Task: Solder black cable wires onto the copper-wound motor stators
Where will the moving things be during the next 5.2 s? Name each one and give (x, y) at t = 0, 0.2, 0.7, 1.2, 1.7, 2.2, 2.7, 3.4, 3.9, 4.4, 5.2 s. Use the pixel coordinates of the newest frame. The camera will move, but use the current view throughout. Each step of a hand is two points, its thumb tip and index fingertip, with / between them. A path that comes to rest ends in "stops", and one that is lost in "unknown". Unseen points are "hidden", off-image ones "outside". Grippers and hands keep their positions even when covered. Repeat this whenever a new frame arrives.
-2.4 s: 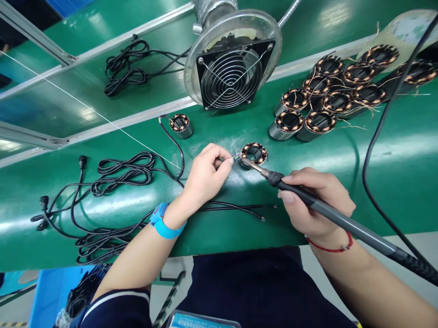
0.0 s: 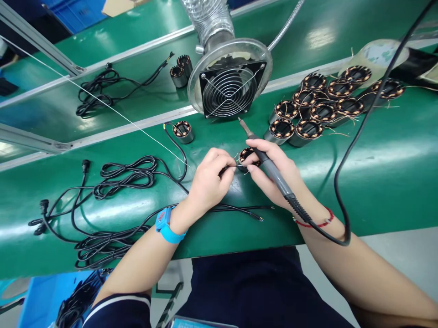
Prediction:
soldering iron: (270, 169) (267, 171) (284, 176) (319, 221) (314, 220) (321, 222) (311, 213) (324, 223) (261, 167) (272, 171) (281, 165)
copper-wound motor stator: (248, 159) (247, 160) (249, 159) (250, 160) (250, 160) (250, 160) (250, 160) (250, 160) (245, 162) (255, 168) (234, 165)
thin solder wire: (140, 130) (141, 127) (143, 134) (150, 146) (153, 148) (153, 148) (153, 148) (150, 146) (135, 149) (144, 149) (100, 141)
bundled black cable: (127, 177) (127, 177) (129, 177) (136, 176) (137, 177) (137, 177) (136, 178) (132, 179) (127, 179) (135, 177) (120, 180)
left hand: (230, 167)/(236, 170) (227, 167)/(232, 169) (231, 172)/(235, 173) (233, 173)/(233, 174) (233, 172)/(233, 173) (234, 172)/(233, 173) (234, 171)/(233, 172) (232, 170)/(233, 172) (232, 169)/(229, 173) (243, 167)/(239, 169) (208, 150)/(211, 158)
right hand: (250, 167)/(244, 144) (249, 170)/(241, 148) (259, 169)/(252, 147) (285, 204)/(284, 195) (280, 203)/(280, 195) (289, 207)/(288, 199) (274, 195)/(271, 194) (290, 205)/(288, 193) (248, 165)/(236, 146) (249, 171)/(245, 147) (261, 159)/(257, 139)

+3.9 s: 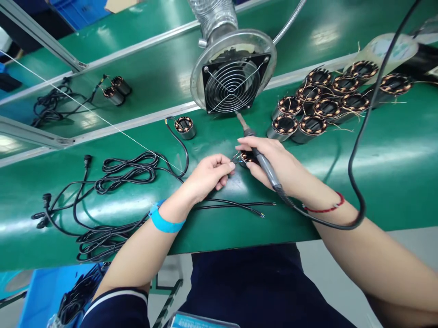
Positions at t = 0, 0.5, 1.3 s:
soldering iron: (263, 162) (275, 166) (283, 159)
copper-wound motor stator: (247, 157) (257, 163) (236, 159)
thin solder wire: (137, 142) (145, 142) (101, 134)
left hand: (234, 164)/(231, 168) (245, 162)/(241, 164) (209, 145)/(213, 153)
right hand: (250, 160)/(238, 140) (251, 166)/(248, 141) (264, 154)/(259, 133)

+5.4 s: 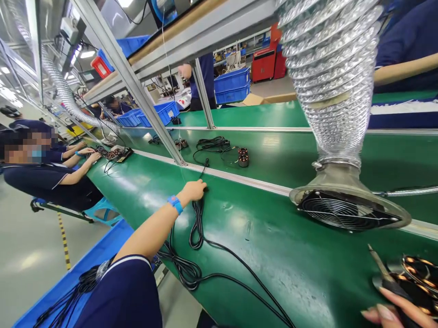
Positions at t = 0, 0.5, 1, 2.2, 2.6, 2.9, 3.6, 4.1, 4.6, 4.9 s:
soldering iron: hidden hidden outside (400, 306) outside (335, 303) (351, 311) (349, 308) outside outside
copper-wound motor stator: (393, 284) (393, 284) (393, 284) (388, 286) (314, 276) (312, 275) (330, 284) (330, 285) (353, 290) (363, 292)
thin solder wire: hidden (159, 192) hidden (223, 192) stops
bundled black cable: (197, 223) (192, 222) (193, 223) (197, 219) (193, 218) (195, 219) (208, 223) (207, 221) (202, 220) (210, 225)
bundled black cable: (185, 271) (188, 273) (189, 228) (186, 225) stops
left hand: (204, 196)/(203, 189) (171, 257)/(180, 243) (177, 216)/(184, 209) (281, 277)/(275, 283) (283, 256)/(284, 252) (293, 261)/(289, 263) (327, 274)/(308, 274) (319, 291)/(310, 298) (278, 298)/(278, 300) (307, 302)/(297, 300)

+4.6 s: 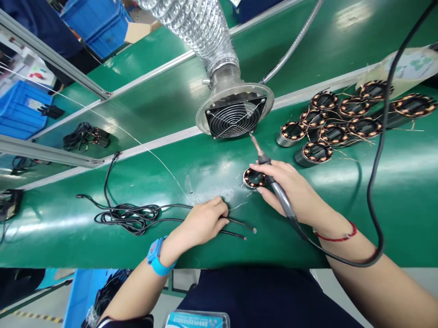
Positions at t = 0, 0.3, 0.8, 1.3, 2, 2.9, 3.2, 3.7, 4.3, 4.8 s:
soldering iron: (277, 189) (292, 193) (284, 199) (282, 202) (272, 198) (300, 192) (309, 210) (300, 215) (292, 214) (286, 210)
thin solder wire: (156, 158) (156, 158) (156, 158) (156, 158) (156, 158) (156, 158) (156, 158) (169, 166) (173, 167) (173, 167)
bundled black cable: (130, 214) (130, 216) (125, 218) (126, 218) (127, 217) (130, 216) (134, 212) (142, 207) stops
left hand: (223, 219)/(225, 221) (232, 211)/(229, 214) (231, 208)/(227, 210) (226, 213)/(233, 223) (229, 206)/(237, 210) (234, 189)/(233, 192) (231, 183)/(231, 186) stops
right hand: (260, 185)/(249, 170) (261, 190)/(259, 171) (250, 195)/(254, 171) (248, 203)/(249, 180) (244, 196)/(243, 175) (266, 179)/(262, 158) (277, 196)/(275, 185) (274, 203)/(267, 194) (269, 203)/(262, 197) (259, 198)/(255, 184)

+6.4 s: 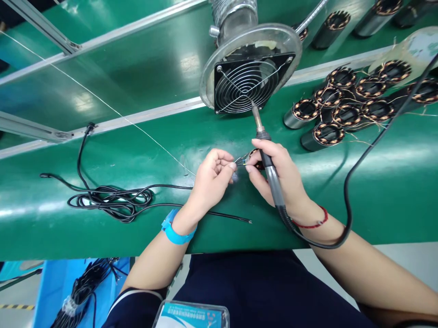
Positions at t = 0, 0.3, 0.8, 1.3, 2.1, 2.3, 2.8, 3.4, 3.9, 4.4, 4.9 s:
soldering iron: (270, 169) (268, 170) (274, 171) (271, 167) (325, 221) (321, 219) (316, 217) (327, 220) (313, 214) (291, 207) (330, 221)
thin solder wire: (154, 140) (151, 139) (159, 127) (158, 140) (168, 152) (171, 155) (173, 156) (174, 156) (171, 156) (168, 153) (163, 152)
bundled black cable: (113, 199) (110, 199) (110, 200) (115, 201) (130, 200) (132, 199) (135, 199) (135, 199) (132, 201) (127, 202) (124, 203)
left hand: (233, 165)/(232, 164) (231, 162)/(231, 165) (238, 166)/(239, 172) (233, 166)/(236, 169) (236, 170)/(239, 171) (236, 170)/(239, 171) (236, 169)/(239, 170) (235, 170)/(240, 169) (235, 164)/(238, 167) stops
right hand: (247, 166)/(247, 142) (247, 166)/(246, 142) (247, 167)/(248, 141) (251, 161)/(247, 139) (284, 200)/(282, 191) (283, 198)/(278, 193) (281, 198)/(278, 193) (292, 201)/(285, 196) (273, 195)/(268, 195) (253, 194)/(252, 186) (284, 197)/(284, 184)

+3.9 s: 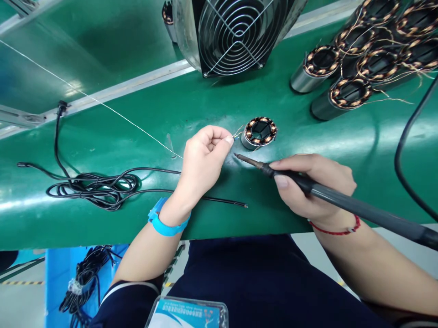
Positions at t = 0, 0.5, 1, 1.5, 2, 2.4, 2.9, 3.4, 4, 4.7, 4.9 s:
soldering iron: (325, 193) (295, 187) (352, 201) (280, 154) (284, 154) (291, 153) (297, 158) (337, 216) (330, 213) (287, 147) (279, 147)
thin solder wire: (140, 128) (138, 124) (130, 122) (122, 122) (130, 92) (127, 111) (129, 115) (142, 122) (144, 126) (139, 122) (140, 123)
bundled black cable: (94, 187) (90, 188) (86, 190) (77, 193) (74, 194) (78, 194) (81, 192) (96, 188) (98, 186) (91, 188) (89, 189)
left hand: (228, 140)/(230, 142) (226, 138)/(229, 140) (227, 138)/(229, 141) (231, 142)/(234, 144) (238, 147)/(245, 150) (228, 146)/(235, 150) stops
right hand: (272, 172)/(266, 172) (249, 173)/(247, 164) (287, 174)/(289, 156) (250, 145)/(242, 110) (248, 144)/(246, 111) (257, 148)/(245, 120) (260, 147)/(255, 114) (283, 187)/(277, 179) (278, 186)/(278, 174) (253, 142)/(245, 106) (251, 141)/(241, 114)

